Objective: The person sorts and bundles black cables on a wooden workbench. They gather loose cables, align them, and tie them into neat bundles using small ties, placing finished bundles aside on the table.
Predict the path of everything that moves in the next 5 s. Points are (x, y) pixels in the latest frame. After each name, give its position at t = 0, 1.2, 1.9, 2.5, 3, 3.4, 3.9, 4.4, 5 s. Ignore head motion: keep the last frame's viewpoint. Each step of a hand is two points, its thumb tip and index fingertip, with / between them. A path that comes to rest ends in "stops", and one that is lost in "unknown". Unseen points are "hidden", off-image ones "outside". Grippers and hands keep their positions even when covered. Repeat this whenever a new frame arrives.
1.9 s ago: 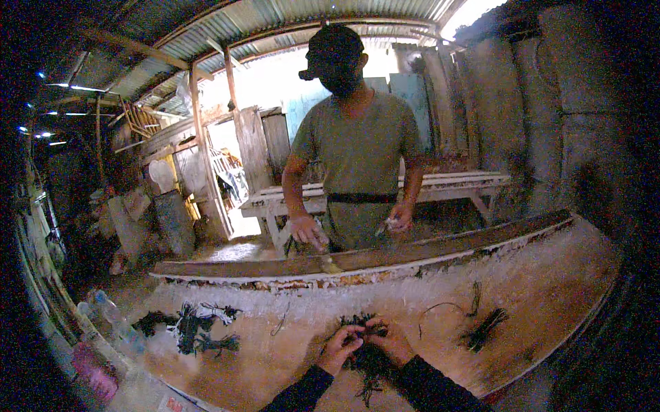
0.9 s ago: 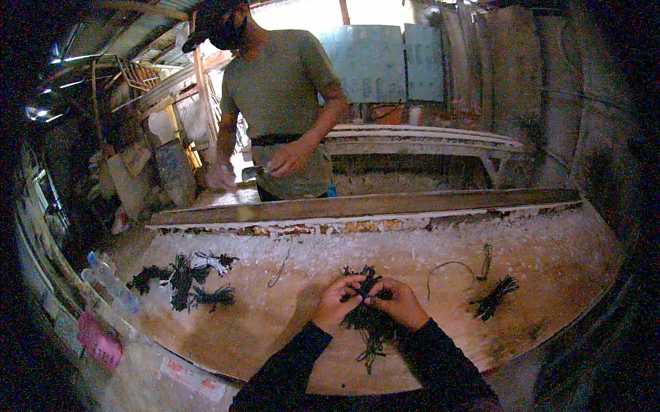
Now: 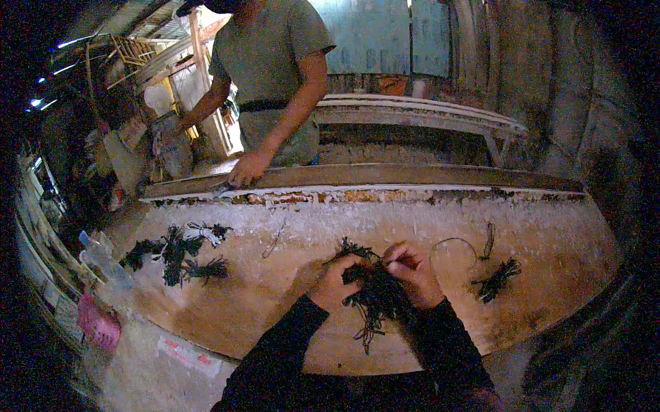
tangled pile of black cables: (373, 288) (347, 298) stops
aligned bunch of black cables: hidden hidden hidden (355, 256) (303, 241) (299, 241) (344, 256) (320, 247) (351, 263)
single looped black cable: (382, 262) (401, 260) (398, 243) (430, 272) stops
left hand: (364, 284)/(363, 263) (323, 239)/(318, 231) (347, 255)/(349, 245) (360, 261)/(371, 255) (305, 232)/(319, 230) (305, 235)/(318, 230) (351, 254)/(361, 260) (320, 237)/(333, 246) (366, 268)/(369, 270)
right hand: (390, 266)/(393, 263) (401, 261)/(398, 254) (400, 257)/(393, 249) (368, 289)/(351, 275) (362, 300)/(360, 290) (371, 283)/(371, 274) (363, 281)/(368, 279) (382, 270)/(383, 261) (378, 263)/(375, 260)

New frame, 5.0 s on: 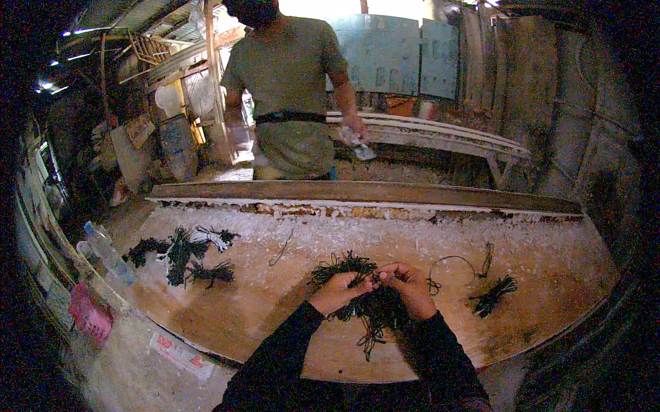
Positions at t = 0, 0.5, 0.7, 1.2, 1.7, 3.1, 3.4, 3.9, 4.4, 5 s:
aligned bunch of black cables: (356, 275) (332, 258) (330, 256) (354, 276) (349, 271) (343, 271) (340, 267) (316, 254) (351, 270) (313, 255)
left hand: (371, 280)/(373, 282) (337, 251)/(348, 260) (333, 250)/(343, 258) (360, 272)/(367, 282) (361, 269)/(368, 275) (359, 268)/(357, 266) (347, 263)/(355, 265) (322, 253)/(328, 251) (367, 274)/(371, 273) (316, 246)/(326, 255)
right hand: (382, 276)/(380, 272) (379, 287)/(372, 274) (380, 287)/(373, 280) (374, 283)/(371, 278) (376, 283)/(382, 269) (364, 293)/(366, 289) (365, 292)/(368, 285) (377, 296)/(382, 286) (372, 286)/(372, 285) (357, 307)/(362, 301)

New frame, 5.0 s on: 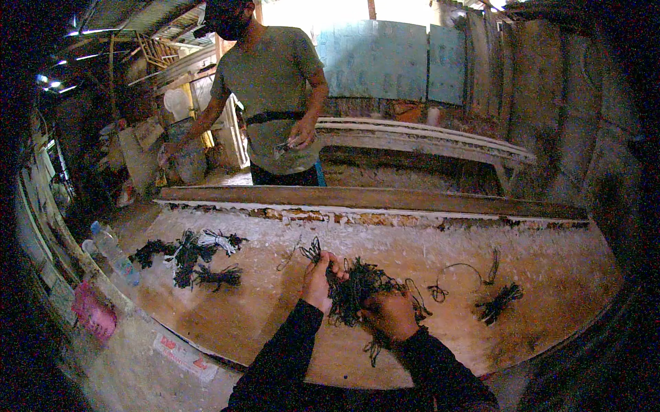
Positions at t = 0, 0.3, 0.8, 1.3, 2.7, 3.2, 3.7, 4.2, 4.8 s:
aligned bunch of black cables: (321, 261) (322, 261) (358, 275) (318, 257) (341, 270) (333, 265) (336, 267) (356, 272) (309, 255)
left hand: (324, 251)/(334, 261) (323, 252)/(333, 261) (367, 275)/(375, 279) (322, 251)/(332, 259) (345, 263)/(353, 272) (336, 258)/(345, 267) (341, 260)/(349, 269) (363, 271)/(370, 279) (312, 246)/(320, 252)
right hand: (364, 312)/(369, 307) (370, 306)/(371, 303) (374, 299)/(374, 298) (364, 316)/(361, 305) (370, 303)/(368, 294) (374, 309)/(372, 299) (389, 284)/(394, 281) (378, 295)/(378, 292) (382, 296)/(383, 286)

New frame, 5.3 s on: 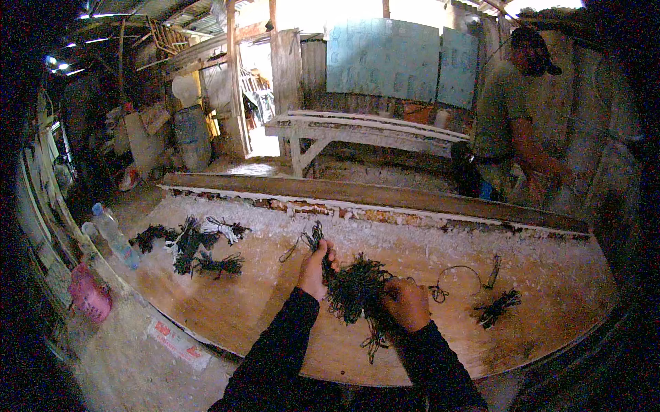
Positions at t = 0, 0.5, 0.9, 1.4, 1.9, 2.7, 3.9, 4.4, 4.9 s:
aligned bunch of black cables: (320, 249) (329, 252) (320, 249) (323, 248) (360, 269) (321, 250) (352, 268) (320, 253) (322, 253)
left hand: (322, 241)/(331, 247) (331, 244)/(339, 252) (323, 242)/(332, 248) (327, 242)/(337, 251) (368, 270)/(368, 277) (325, 241)/(333, 253) (360, 263)/(366, 271) (324, 242)/(332, 253) (327, 243)/(335, 253)
right hand: (385, 299)/(388, 289) (372, 302)/(369, 289) (383, 290)/(385, 284) (389, 285)/(388, 279) (391, 291)/(384, 284) (375, 299)/(373, 287) (361, 305)/(360, 282) (383, 297)/(380, 286) (387, 287)/(389, 280)

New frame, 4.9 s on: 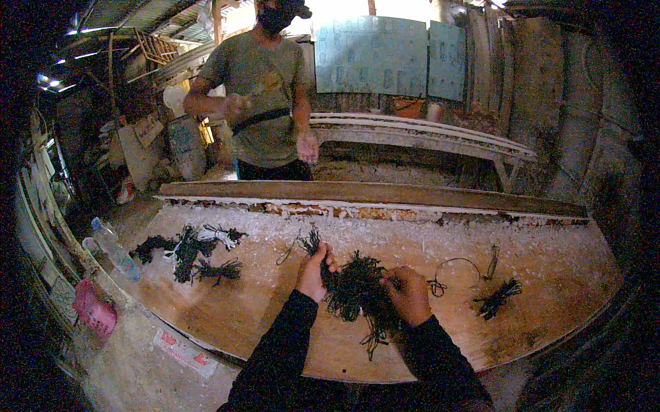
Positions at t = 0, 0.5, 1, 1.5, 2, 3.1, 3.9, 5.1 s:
aligned bunch of black cables: (318, 253) (360, 272) (311, 251) (312, 251) (353, 267) (330, 259) (327, 257) (313, 253)
left hand: (322, 243)/(330, 253) (370, 272)/(374, 277) (314, 241)/(323, 249) (318, 242)/(327, 248) (367, 272)/(366, 267) (336, 254)/(341, 263) (331, 247)/(340, 259) (317, 244)/(326, 249)
right hand: (384, 284)/(385, 277) (372, 289)/(378, 286) (376, 291)/(370, 277) (381, 286)/(380, 276) (381, 282)/(380, 275) (372, 290)/(370, 280) (374, 289)/(375, 281) (376, 287)/(378, 282)

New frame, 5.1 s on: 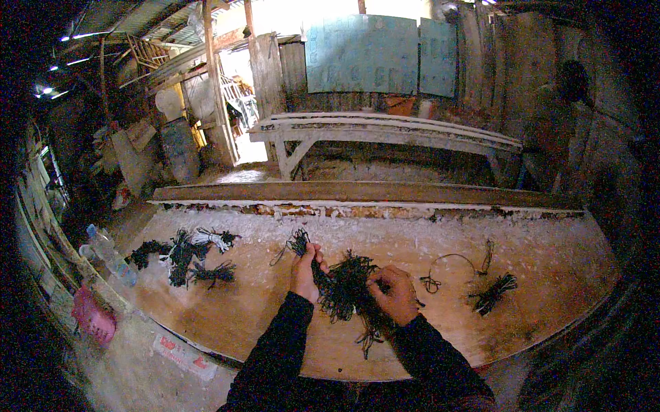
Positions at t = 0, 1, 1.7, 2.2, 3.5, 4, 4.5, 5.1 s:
aligned bunch of black cables: (306, 253) (338, 263) (306, 253) (335, 264) (305, 254) (307, 255) (322, 259) (344, 267)
left hand: (309, 244)/(319, 249) (343, 258)/(351, 264) (313, 245)/(313, 239) (345, 259)/(356, 254) (309, 244)/(317, 245) (312, 244)/(320, 246) (329, 252)/(337, 253) (356, 264)/(364, 268)
right hand: (370, 286)/(372, 281) (361, 292)/(362, 284) (361, 298)/(362, 292) (373, 285)/(377, 283) (356, 307)/(343, 287) (373, 294)/(366, 286) (385, 272)/(387, 268) (372, 283)/(372, 277)

